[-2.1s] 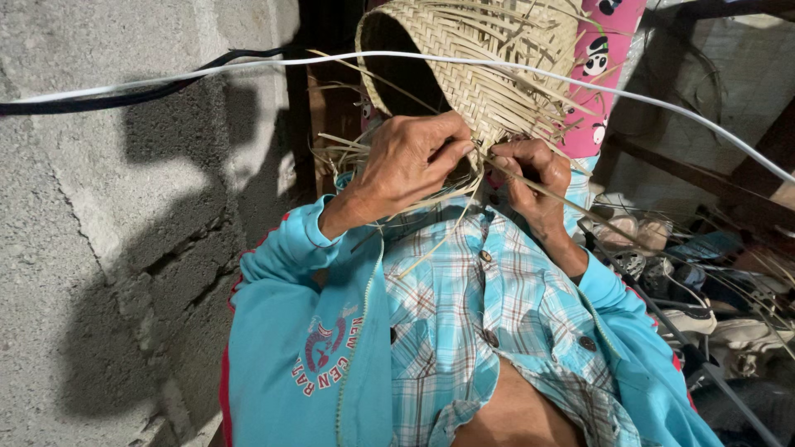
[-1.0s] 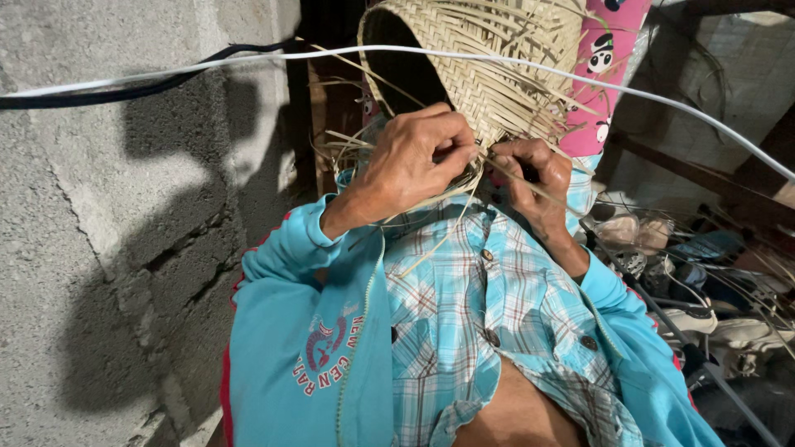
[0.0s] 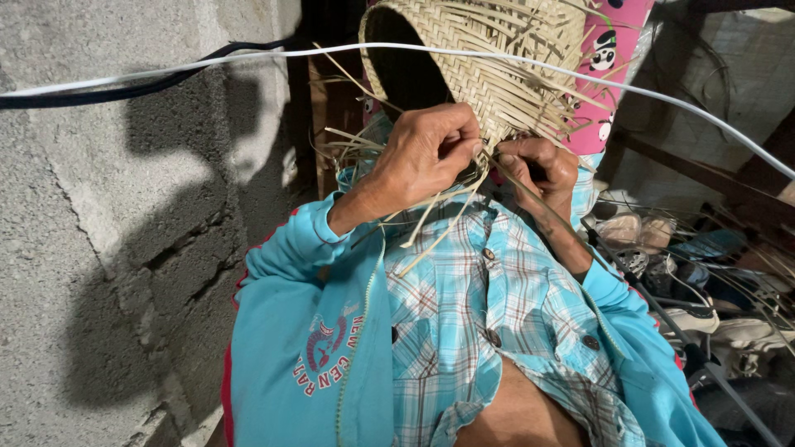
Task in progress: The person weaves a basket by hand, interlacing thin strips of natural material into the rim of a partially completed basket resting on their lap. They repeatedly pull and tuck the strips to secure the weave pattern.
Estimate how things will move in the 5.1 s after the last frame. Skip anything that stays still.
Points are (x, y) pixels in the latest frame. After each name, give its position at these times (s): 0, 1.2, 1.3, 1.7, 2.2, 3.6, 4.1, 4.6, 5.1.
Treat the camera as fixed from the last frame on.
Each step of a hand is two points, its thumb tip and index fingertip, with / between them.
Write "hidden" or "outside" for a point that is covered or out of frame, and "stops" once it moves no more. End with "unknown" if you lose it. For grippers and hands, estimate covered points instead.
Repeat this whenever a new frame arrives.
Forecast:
left hand: (481, 144)/(468, 146) (474, 147)/(467, 143) (477, 148)/(466, 143) (492, 141)/(461, 136) (469, 144)/(464, 120) (497, 127)/(496, 128) (485, 166)/(488, 142) (485, 166)/(488, 146) (477, 135)/(477, 143)
right hand: (506, 154)/(509, 152) (508, 153)/(510, 153) (508, 152)/(511, 152) (501, 155)/(506, 142) (504, 166)/(496, 148) (508, 182)/(512, 156) (494, 173)/(500, 163) (527, 192)/(523, 182) (550, 156)/(548, 144)

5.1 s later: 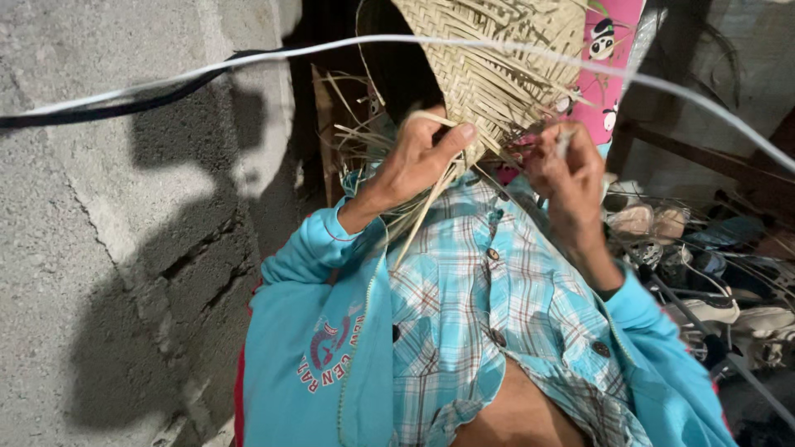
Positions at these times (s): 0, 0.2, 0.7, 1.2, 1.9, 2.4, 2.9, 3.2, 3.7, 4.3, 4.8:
partly woven straw basket: (470, 65) (466, 63) (467, 61) (469, 58) (466, 54) (468, 48) (473, 54) (472, 56) stops
left hand: (471, 131)/(473, 139) (465, 121)/(469, 127) (467, 120)/(472, 121) (464, 110)/(469, 118) (491, 160)/(500, 150) (480, 183)/(488, 174) (506, 126)/(494, 119) (489, 123)/(484, 118) (479, 123)/(475, 119) (480, 122)/(476, 121) (498, 127)/(476, 127)
right hand: (545, 149)/(544, 137) (538, 177)/(518, 141) (542, 196)/(516, 145) (520, 163)/(508, 130) (518, 157)/(516, 140) (511, 160)/(512, 140) (529, 146)/(527, 140) (526, 147)/(527, 143) (513, 145)/(517, 144) (516, 145)/(518, 144) (509, 142)/(513, 137)

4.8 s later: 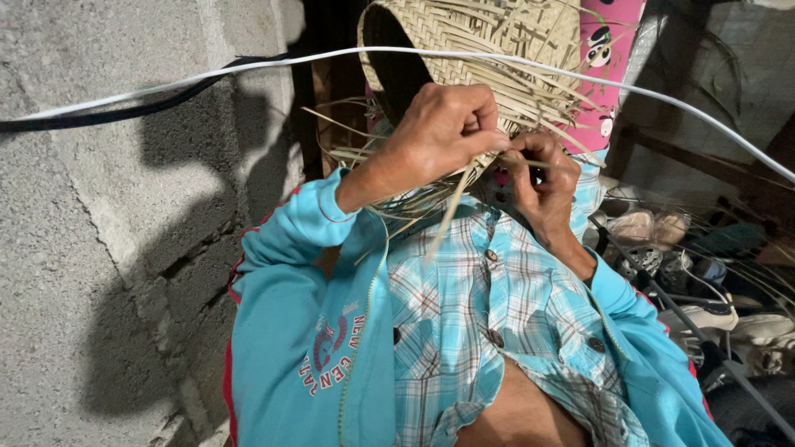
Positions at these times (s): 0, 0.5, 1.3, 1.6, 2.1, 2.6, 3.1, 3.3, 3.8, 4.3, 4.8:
left hand: (503, 137)/(480, 135) (474, 145)/(439, 101) (494, 162)/(498, 152) (484, 153)/(489, 142) (481, 138)/(484, 145) (481, 134)/(492, 135) (481, 138)/(494, 136) (475, 135)/(491, 134) (467, 138)/(463, 129) (477, 162)/(487, 152) (474, 147)/(468, 142)
right hand: (512, 151)/(516, 145) (517, 162)/(516, 147) (524, 187)/(511, 157) (570, 212)/(557, 172) (687, 191)/(697, 175) (534, 195)/(510, 151) (520, 177)/(502, 146) (515, 172)/(502, 149) (514, 158)/(517, 151) (508, 159)/(511, 153) (508, 160)/(510, 158)

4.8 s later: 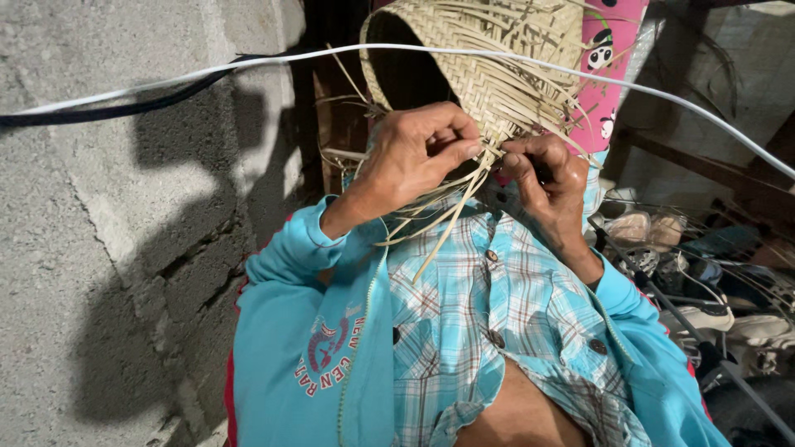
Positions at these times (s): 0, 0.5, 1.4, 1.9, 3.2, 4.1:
left hand: (477, 143)/(470, 137) (476, 135)/(470, 130) (482, 136)/(469, 124) (488, 153)/(497, 144) (495, 154)/(495, 130) (483, 133)/(489, 116)
right hand: (510, 156)/(512, 154) (510, 153)/(517, 157) (513, 159)/(508, 140) (519, 183)/(494, 149) (612, 198)/(593, 171) (522, 184)/(504, 142)

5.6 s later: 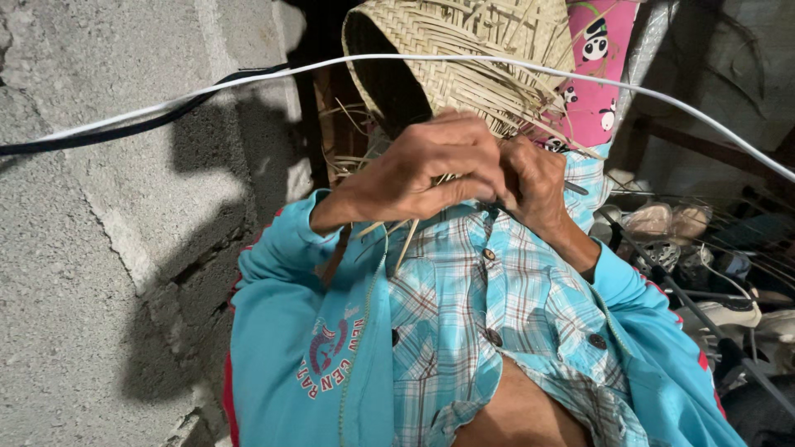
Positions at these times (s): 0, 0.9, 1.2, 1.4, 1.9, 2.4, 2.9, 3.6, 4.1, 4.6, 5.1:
left hand: (493, 203)/(495, 195) (455, 133)/(453, 132) (469, 134)/(460, 129) (477, 133)/(472, 127) (466, 139)/(456, 132) (475, 137)/(466, 132) (473, 141)/(453, 112) (472, 151)/(479, 142) (483, 152)/(487, 151) (480, 171)/(481, 140) (472, 136)/(468, 149)
right hand: (484, 173)/(498, 151) (495, 150)/(500, 147) (495, 147)/(498, 143) (495, 147)/(496, 143) (494, 148)/(494, 141) (498, 147)/(502, 145) (508, 165)/(497, 142) (525, 193)/(503, 161) (619, 188)/(602, 161) (534, 197)/(508, 170) (525, 185)/(503, 157)

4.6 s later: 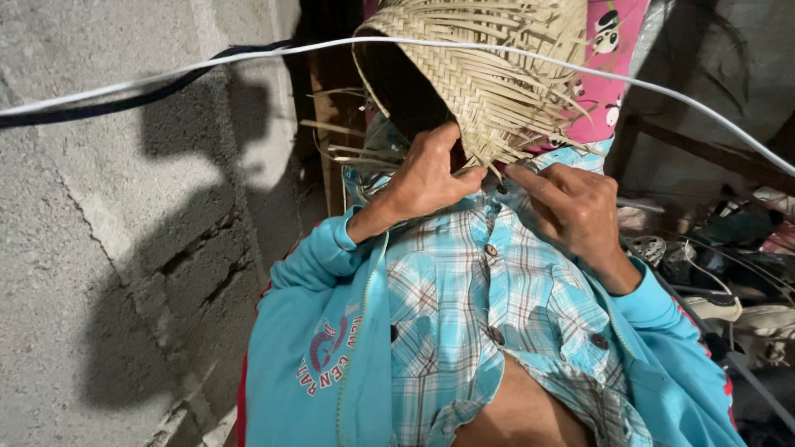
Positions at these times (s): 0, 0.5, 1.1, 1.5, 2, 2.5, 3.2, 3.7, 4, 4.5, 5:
thin metal weaving tool: hidden hidden (585, 199) (587, 195) (590, 193) (584, 189) (585, 190) (585, 191) (586, 191) (600, 207) hidden
left hand: (485, 167)/(486, 135) (477, 131)/(471, 144) (471, 135)/(472, 141) (463, 135)/(456, 102) (484, 154)/(483, 144) (476, 142)/(469, 136) (470, 142)/(464, 138) (482, 137)/(472, 134) (466, 114)/(453, 113) (478, 148)/(480, 135) (467, 144)/(453, 131)
right hand: (537, 194)/(513, 166) (528, 181)/(509, 153) (510, 170)/(497, 150) (510, 154)/(508, 144) (516, 161)/(504, 144) (504, 151)/(508, 144) (504, 147)/(510, 150) (502, 145)/(505, 146) (517, 164)/(499, 135) (528, 190)/(501, 149) (614, 214)/(600, 177)

